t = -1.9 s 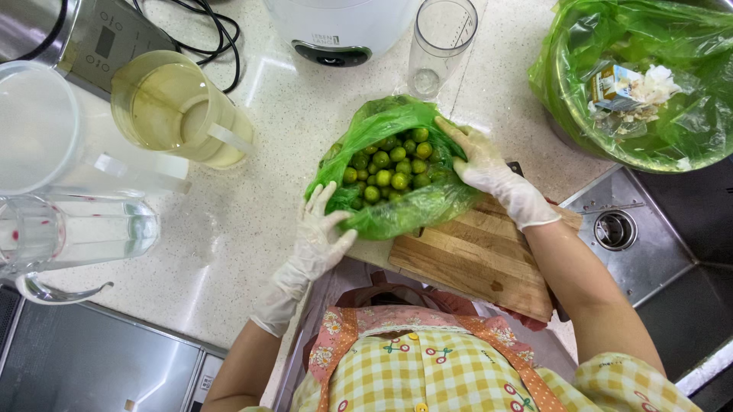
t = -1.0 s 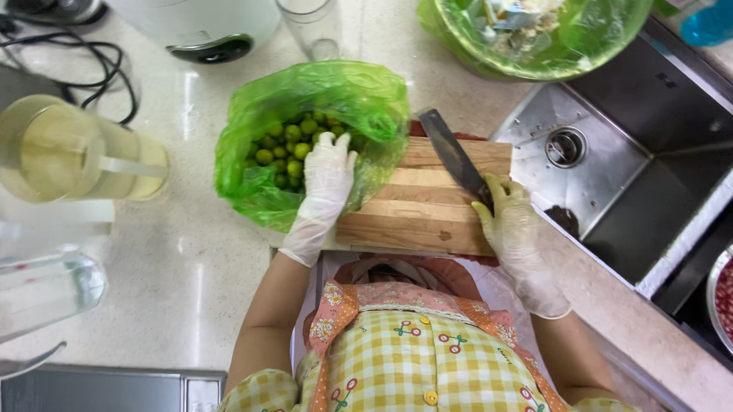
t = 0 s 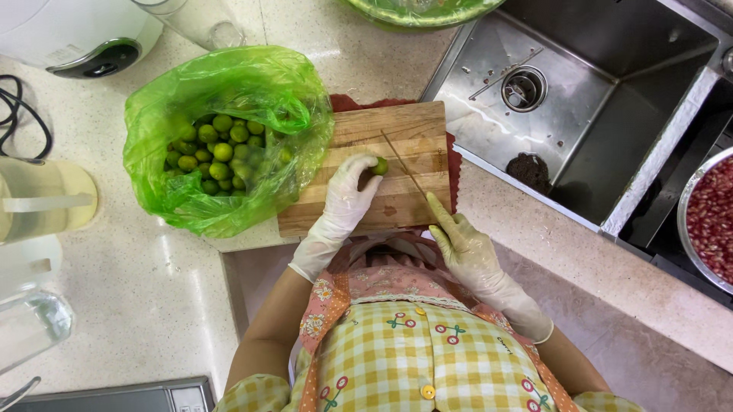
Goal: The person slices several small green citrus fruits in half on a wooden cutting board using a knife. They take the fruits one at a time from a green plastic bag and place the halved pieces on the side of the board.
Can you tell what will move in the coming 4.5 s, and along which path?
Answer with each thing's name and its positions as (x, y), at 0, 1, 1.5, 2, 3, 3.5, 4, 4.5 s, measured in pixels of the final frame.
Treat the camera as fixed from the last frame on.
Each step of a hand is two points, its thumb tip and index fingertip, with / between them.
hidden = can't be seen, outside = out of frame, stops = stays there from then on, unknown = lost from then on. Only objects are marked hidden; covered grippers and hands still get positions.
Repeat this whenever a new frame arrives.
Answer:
dark kitchen knife: (417, 183) (440, 187) (340, 199) (429, 166) (431, 172) (356, 184) (411, 178) (426, 174)
small green citrus fruit: (379, 167) (336, 177) (306, 192) stops
small green citrus fruit: hidden hidden hidden (379, 158) (328, 179) stops
small green citrus fruit: hidden hidden hidden hidden hidden (245, 157) (386, 157) (392, 154)
left hand: (379, 177)/(373, 160) (365, 181)/(356, 163) (239, 156)/(214, 140) (382, 168)/(382, 149) (346, 166)/(336, 151) (260, 167)/(246, 144) (390, 168)/(384, 151) (394, 168)/(385, 155)
right hand: (431, 233)/(432, 197) (455, 224)/(464, 189) (395, 229)/(390, 193) (437, 213)/(444, 177) (454, 200)/(466, 166) (402, 224)/(402, 189) (430, 231)/(429, 195) (443, 237)/(438, 200)

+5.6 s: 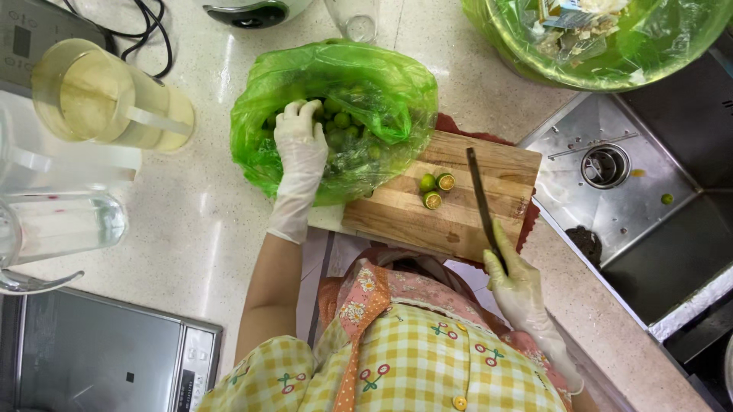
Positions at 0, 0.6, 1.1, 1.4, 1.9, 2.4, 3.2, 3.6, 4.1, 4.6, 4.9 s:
dark kitchen knife: (483, 206) (497, 211) (501, 223) (493, 184) (533, 213) (466, 200) (509, 211) (534, 214) (510, 219) (502, 203) (552, 204)
small green citrus fruit: hidden (457, 182) (473, 188) (475, 189) (454, 188) stops
small green citrus fruit: hidden hidden hidden hidden hidden hidden (471, 180) (512, 186) (512, 180) (504, 181) (447, 170)
left hand: (319, 125)/(315, 104) (456, 194)/(466, 174) (476, 197)/(479, 182) (478, 195)/(482, 179) (349, 125)/(348, 110) (317, 96)/(322, 83) (442, 188)/(452, 165) (484, 196)/(497, 177) (487, 189)/(492, 174) (484, 189)/(490, 174) (386, 149)/(382, 136)
right hand: (484, 258)/(498, 224) (492, 256)/(508, 224) (504, 278)/(516, 243) (494, 229)/(507, 194) (523, 254)/(545, 225) (469, 247)/(481, 216) (504, 258)/(520, 229) (522, 269)/(544, 235) (512, 272)/(523, 237) (507, 245)/(515, 215) (535, 248)/(557, 219)

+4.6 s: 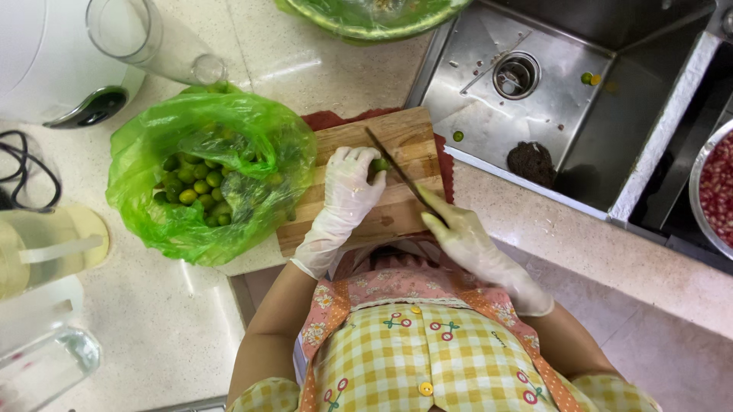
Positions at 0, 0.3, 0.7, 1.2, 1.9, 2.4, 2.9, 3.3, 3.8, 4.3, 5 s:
dark kitchen knife: (404, 177) (448, 159) (365, 189) (412, 178) (395, 166) (466, 150) (390, 181) (394, 186) (377, 184) (404, 183) (392, 172)
small green citrus fruit: (377, 167) (331, 178) stops
small green citrus fruit: hidden hidden hidden (299, 189) (382, 169) (306, 193) stops
left hand: (383, 171)/(380, 156) (275, 176)/(263, 167) (212, 207)/(193, 190) (334, 189)/(326, 164) (389, 176)/(383, 161) (324, 177)/(310, 168) (212, 185)/(196, 174) (216, 196)/(197, 186) (213, 179)/(190, 172) (378, 180)/(371, 166) (383, 180)/(378, 167)
right hand: (425, 215)/(422, 183) (451, 206)/(459, 170) (388, 230)/(384, 197) (429, 226)/(431, 191) (412, 210)/(412, 174) (468, 192)/(478, 159) (408, 225)/(409, 191) (410, 230)/(410, 195) (397, 226)/(396, 193) (421, 231)/(422, 197) (409, 213)/(405, 179)

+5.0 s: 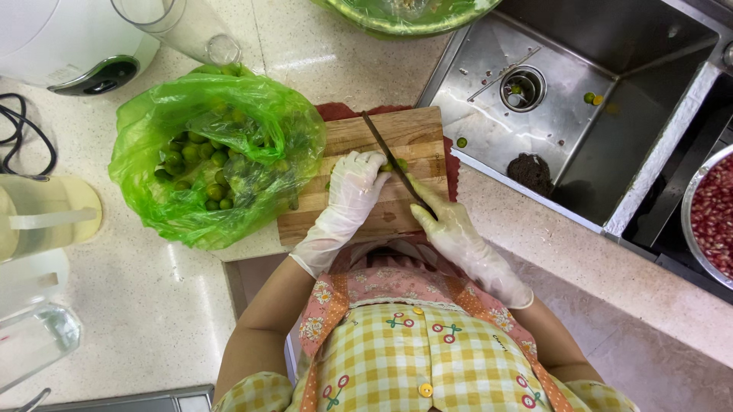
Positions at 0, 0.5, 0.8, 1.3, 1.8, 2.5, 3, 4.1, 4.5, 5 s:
dark kitchen knife: (397, 167) (410, 187) (390, 165) (446, 166) (402, 176) (422, 179) (404, 151) (414, 175) (420, 179) (404, 161)
small green citrus fruit: (387, 166) (383, 167) (382, 166) (359, 149) stops
small green citrus fruit: hidden hidden hidden hidden (205, 182) (398, 156) (396, 158) (353, 161) stops
small green citrus fruit: hidden hidden hidden hidden hidden hidden hidden (272, 163) (395, 163) (395, 163)
left hand: (387, 175)/(382, 162) (388, 173)/(381, 160) (385, 172)/(380, 160) (230, 167)/(225, 154) (216, 190)/(206, 169) (400, 167)/(397, 151) (399, 165)/(397, 149) (285, 174)/(270, 155) (395, 170)/(393, 154) (397, 171)/(392, 156)
right hand: (412, 209)/(410, 174) (433, 236)/(428, 199) (405, 206)/(403, 171) (449, 212)/(458, 178) (415, 222)/(418, 188) (442, 233)/(441, 196) (417, 194)/(418, 161) (426, 223)/(429, 192) (435, 230)/(437, 193) (422, 205)/(421, 171)

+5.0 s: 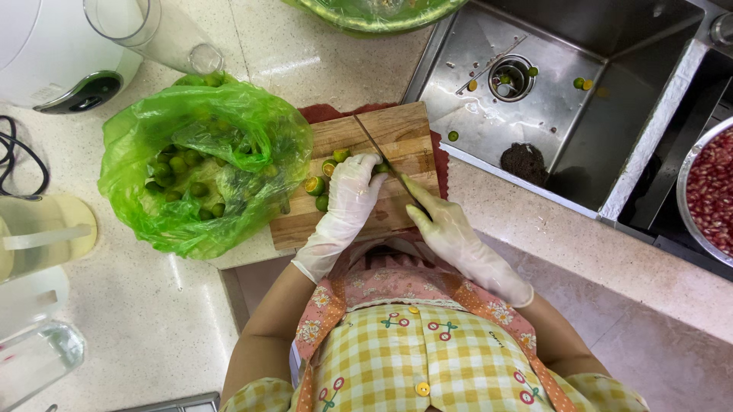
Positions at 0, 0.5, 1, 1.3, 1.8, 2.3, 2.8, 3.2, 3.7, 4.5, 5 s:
dark kitchen knife: (389, 166) (426, 184) (394, 178) (386, 177) (399, 178) (416, 177) (420, 180) (417, 176) (436, 171) (384, 174) (405, 173)
small green citrus fruit: (380, 168) (365, 178) (328, 173) stops
small green citrus fruit: hidden hidden hidden hidden (252, 200) (376, 171) (397, 156) (397, 153) (380, 169) (339, 185) (339, 185)
left hand: (384, 175)/(378, 161) (383, 177)/(378, 165) (211, 161)/(190, 137) (232, 153)/(211, 132) (265, 205)/(255, 179) (377, 179)/(380, 155) (397, 165)/(394, 150) (398, 163)/(393, 153) (385, 171)/(385, 154) (193, 179)/(167, 173) (374, 178)/(368, 160)
right hand: (409, 209)/(407, 175) (444, 222)/(444, 191) (406, 223)/(410, 190) (400, 221)/(403, 189) (414, 225)/(417, 192) (426, 223)/(431, 187) (437, 229)/(438, 192) (437, 223)/(436, 185) (445, 211)/(447, 181) (402, 221)/(403, 188) (418, 219)/(421, 186)

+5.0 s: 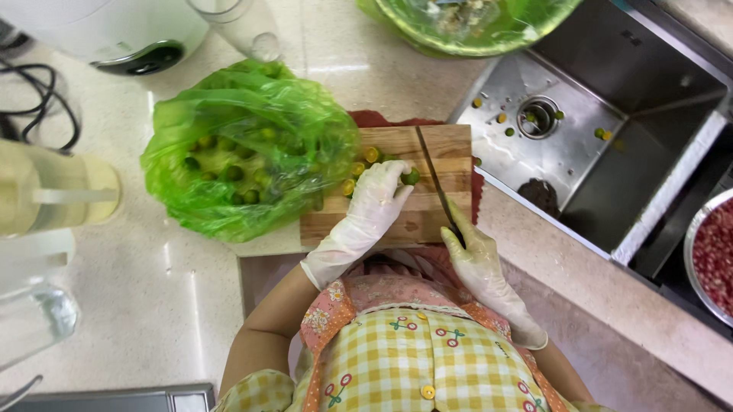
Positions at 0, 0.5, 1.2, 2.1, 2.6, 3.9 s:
dark kitchen knife: (439, 187) (448, 196) (486, 180) (415, 191) (375, 204) (453, 191)
small green citrus fruit: (409, 176) (427, 169) (397, 177) stops
left hand: (408, 187)/(407, 169) (423, 180)/(422, 168) (352, 176)/(343, 161) (319, 178)/(310, 152) (273, 241)/(243, 219) (354, 210)/(349, 177)
right hand: (445, 234)/(452, 202) (462, 247)/(465, 212) (479, 217)/(487, 190) (427, 233)/(431, 198) (399, 250)/(394, 211) (458, 241)/(464, 210)

